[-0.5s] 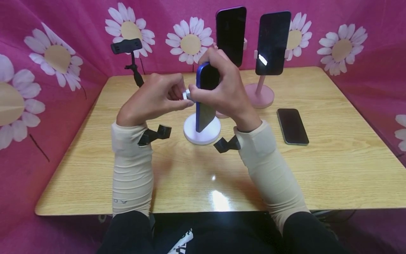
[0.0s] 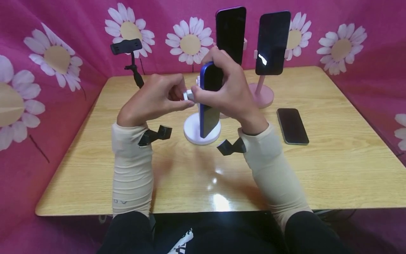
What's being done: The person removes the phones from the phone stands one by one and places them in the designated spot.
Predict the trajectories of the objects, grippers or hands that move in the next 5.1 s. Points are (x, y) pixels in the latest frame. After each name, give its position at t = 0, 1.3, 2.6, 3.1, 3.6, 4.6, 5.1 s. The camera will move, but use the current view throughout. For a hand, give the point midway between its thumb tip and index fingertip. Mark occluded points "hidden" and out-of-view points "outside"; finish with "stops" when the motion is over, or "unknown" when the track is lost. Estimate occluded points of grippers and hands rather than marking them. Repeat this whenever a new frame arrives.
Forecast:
blue-edged smartphone: (210, 100) (269, 122) (269, 128) stops
white phone stand: (198, 113) (199, 114) (199, 115) (198, 115) (197, 116) (187, 114) (181, 103)
left hand: (192, 102) (193, 103) (193, 103) (193, 103) (194, 102) (176, 99) (171, 88)
right hand: (200, 82) (259, 104) (260, 113) stops

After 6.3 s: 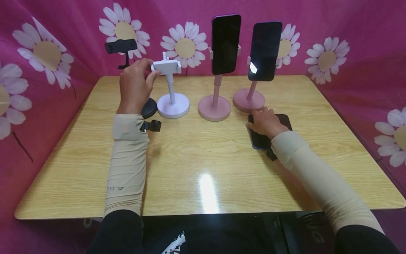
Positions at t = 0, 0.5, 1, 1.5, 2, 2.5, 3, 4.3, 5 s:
purple-edged smartphone: (226, 44) (226, 44) (226, 44) (226, 44) (226, 45) (226, 45) (225, 45) (220, 55) (211, 71)
tall pink phone stand: (216, 92) (216, 92) (216, 92) (216, 92) (217, 92) (218, 92) (218, 92) (216, 102) (210, 120)
left hand: (161, 69) (162, 68) (167, 63) (200, 55) (210, 49) (212, 52) (212, 53) (210, 57) (209, 79)
right hand: (250, 120) (251, 119) (246, 116) (236, 71) (234, 58) (234, 59) (234, 60) (233, 63) (222, 82)

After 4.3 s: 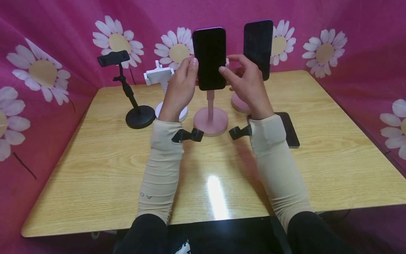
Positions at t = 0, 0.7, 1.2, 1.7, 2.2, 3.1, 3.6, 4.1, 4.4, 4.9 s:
purple-edged smartphone: (210, 59) (201, 76) (198, 83) (197, 84) (198, 84) (197, 82) (194, 83) (196, 84) stops
tall pink phone stand: (211, 106) (205, 124) (203, 131) stops
left hand: (200, 61) (201, 84) (200, 91) (199, 93) (201, 92) (187, 96) (187, 96) (187, 96) (186, 97) (181, 97)
right hand: (224, 65) (214, 86) (212, 95) (211, 95) (212, 95) (196, 65) (189, 65) stops

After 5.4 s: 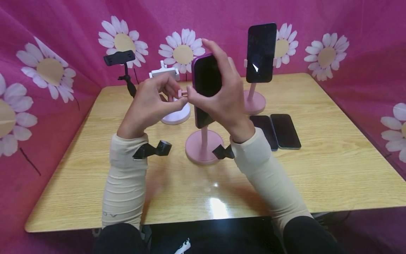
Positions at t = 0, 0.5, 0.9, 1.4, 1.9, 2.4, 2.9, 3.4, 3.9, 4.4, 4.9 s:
purple-edged smartphone: (207, 90) (219, 93) (217, 94) (211, 97) (214, 97) (251, 78) (240, 98) (239, 114) (239, 123) (241, 128) (241, 132)
right hand: (198, 68) (208, 71) (207, 72) (201, 78) (203, 81) (241, 62) (233, 82) (233, 100) (233, 109) (234, 115) (233, 118)

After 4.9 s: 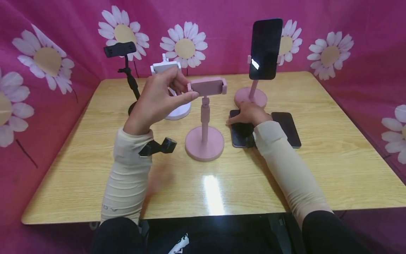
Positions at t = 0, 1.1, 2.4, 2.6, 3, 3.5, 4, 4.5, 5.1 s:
tall pink phone stand: (206, 121) (206, 122) (218, 87) (218, 84) (217, 81) (218, 82) (226, 78) stops
left hand: (195, 93) (197, 94) (208, 60) (207, 58) (205, 53) (205, 52) (224, 43) (250, 55) (250, 54)
right hand: (235, 115) (235, 117) (236, 116) (236, 116) (236, 116) (236, 116) (248, 104) (273, 65) (275, 63)

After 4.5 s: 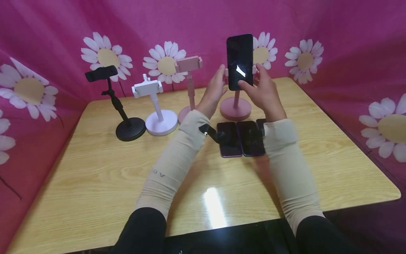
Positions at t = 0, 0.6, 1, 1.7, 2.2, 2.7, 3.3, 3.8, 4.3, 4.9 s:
dark blue smartphone: (240, 62) (241, 62) (240, 62) (240, 53) (221, 72) (207, 101) (199, 110) (191, 113) (186, 112) (185, 111)
short pink phone stand: (237, 99) (236, 100) (237, 99) (231, 100) (212, 123) (198, 142) (195, 147) stops
left hand: (226, 67) (226, 66) (227, 65) (225, 62) (208, 85) (196, 114) (187, 123) (180, 128) (176, 128) (176, 125)
right hand: (248, 75) (251, 73) (250, 72) (250, 66) (236, 90) (222, 117) (215, 126) (209, 129) (205, 128) (202, 125)

